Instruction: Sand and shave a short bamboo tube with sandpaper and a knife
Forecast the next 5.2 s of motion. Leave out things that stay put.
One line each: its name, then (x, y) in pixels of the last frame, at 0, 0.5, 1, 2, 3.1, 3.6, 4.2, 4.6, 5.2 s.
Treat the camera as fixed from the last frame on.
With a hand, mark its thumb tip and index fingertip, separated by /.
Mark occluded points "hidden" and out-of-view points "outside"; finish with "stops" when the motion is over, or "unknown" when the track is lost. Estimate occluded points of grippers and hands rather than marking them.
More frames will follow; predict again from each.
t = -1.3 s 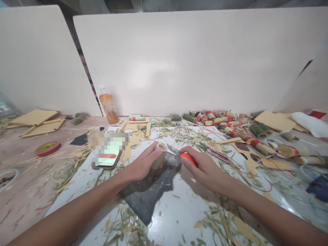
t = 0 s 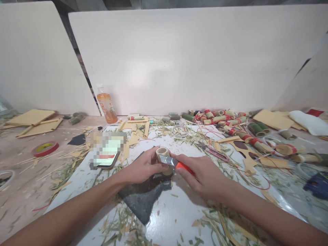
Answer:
short bamboo tube: (163, 158) (161, 159) (159, 157) (158, 163) (158, 160) (159, 165) (159, 162) (158, 160) (159, 166)
orange-handled utility knife: (180, 166) (191, 146) (182, 161) (181, 171) (184, 158) (182, 173) (182, 167) (185, 162) (182, 172)
left hand: (172, 166)/(173, 159) (166, 161)/(168, 152) (170, 165)/(166, 158) (173, 177)/(154, 167) (172, 162)/(153, 165) (174, 175)/(154, 168) (174, 168)/(153, 166) (174, 168)/(153, 163) (174, 174)/(152, 170)
right hand: (178, 168)/(171, 160) (190, 145)/(192, 149) (180, 164)/(183, 167) (179, 174)/(181, 175) (181, 160)/(185, 165) (178, 175)/(186, 181) (179, 168)/(184, 173) (182, 163)/(185, 167) (179, 174)/(185, 180)

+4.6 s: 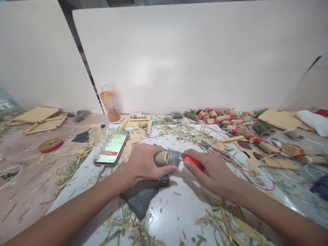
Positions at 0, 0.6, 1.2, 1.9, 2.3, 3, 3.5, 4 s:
orange-handled utility knife: (188, 161) (185, 171) (193, 150) (186, 169) (186, 167) (183, 167) (185, 168) (190, 159)
left hand: (177, 166)/(156, 162) (177, 172)/(155, 168) (173, 156)/(155, 158) (178, 172)/(165, 165) (178, 168)/(164, 165) (178, 169)/(163, 165) (178, 169)/(162, 167) (176, 161)/(163, 162)
right hand: (185, 162)/(188, 166) (182, 173)/(188, 178) (188, 152)/(192, 160) (183, 171)/(184, 173) (182, 170)/(186, 172) (179, 171)/(182, 173) (181, 171)/(182, 171) (188, 160)/(192, 165)

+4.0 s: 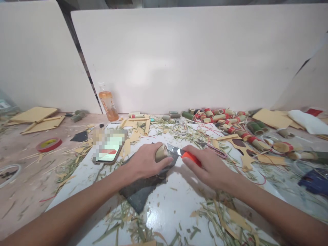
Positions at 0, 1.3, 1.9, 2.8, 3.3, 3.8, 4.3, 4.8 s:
orange-handled utility knife: (186, 156) (183, 159) (182, 166) (185, 159) (181, 164) (181, 165) (182, 158) (185, 159)
left hand: (173, 158)/(160, 159) (175, 157)/(159, 159) (176, 166)/(162, 163) (173, 158)/(168, 150) (176, 160)/(167, 153) (179, 162)/(171, 153) (175, 154)/(165, 156) (171, 155)/(166, 154)
right hand: (184, 157)/(188, 161) (181, 159)/(183, 162) (179, 169)/(180, 168) (182, 161)/(183, 163) (178, 165)/(184, 171) (177, 167)/(181, 172) (179, 160)/(183, 166) (182, 159)/(180, 161)

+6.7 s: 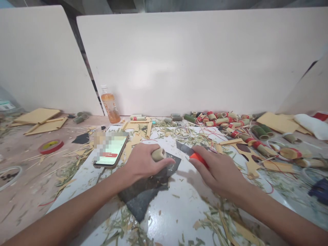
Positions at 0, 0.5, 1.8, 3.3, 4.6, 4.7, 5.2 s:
short bamboo tube: (158, 155) (164, 164) (163, 167) (163, 167) (164, 168) (164, 169) (163, 164)
orange-handled utility knife: (194, 156) (186, 175) (184, 177) (184, 178) (185, 179) (185, 181) (185, 169)
left hand: (176, 161)/(156, 162) (175, 179)/(164, 168) (179, 179)/(157, 170) (180, 184)/(159, 170) (181, 187)/(159, 172) (181, 187)/(158, 174) (178, 170)/(161, 171)
right hand: (190, 158)/(193, 161) (182, 178)/(186, 184) (181, 178)/(188, 185) (180, 180)/(186, 186) (181, 182)/(184, 189) (180, 183)/(186, 192) (181, 171)/(185, 176)

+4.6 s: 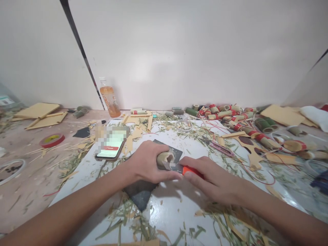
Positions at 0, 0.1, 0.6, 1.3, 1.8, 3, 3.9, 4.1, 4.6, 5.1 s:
orange-handled utility knife: (187, 171) (186, 172) (186, 162) (188, 170) (187, 172) (186, 171) (187, 174) stops
left hand: (183, 178)/(160, 164) (183, 178)/(160, 166) (180, 162)/(162, 163) (180, 176)/(166, 164) (184, 184)/(163, 164) (185, 178)/(159, 162) (184, 180)/(161, 167) (183, 178)/(164, 169) (186, 185)/(160, 165) (185, 181)/(163, 168)
right hand: (183, 173)/(186, 181) (182, 175)/(187, 183) (183, 163)/(187, 168) (183, 172)/(189, 179) (183, 176)/(189, 183) (182, 175)/(185, 179) (181, 178)/(185, 183) (180, 177)/(185, 183) (181, 180)/(185, 186) (179, 180)/(186, 186)

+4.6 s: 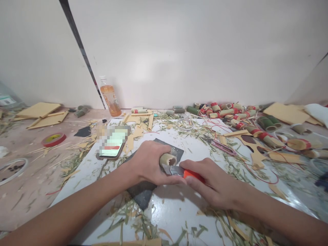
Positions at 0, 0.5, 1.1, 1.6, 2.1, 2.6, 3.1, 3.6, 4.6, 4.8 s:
orange-handled utility knife: (188, 174) (189, 174) (188, 165) (188, 172) (190, 173) (189, 174) (190, 170) (190, 172) (189, 168) (190, 171)
left hand: (188, 184)/(162, 164) (187, 180)/(165, 167) (184, 168)/(159, 161) (186, 180)/(160, 163) (186, 175)/(163, 165) (187, 179)/(163, 166) (185, 174)/(165, 167) (188, 180)/(162, 164) (184, 171)/(164, 166) (187, 174)/(164, 165)
right hand: (183, 179)/(187, 185) (182, 179)/(188, 186) (185, 169)/(186, 170) (183, 177)/(187, 182) (184, 175)/(188, 180) (182, 179)/(190, 184) (184, 175)/(189, 180) (184, 178)/(188, 182) (184, 174)/(190, 178) (185, 176)/(189, 179)

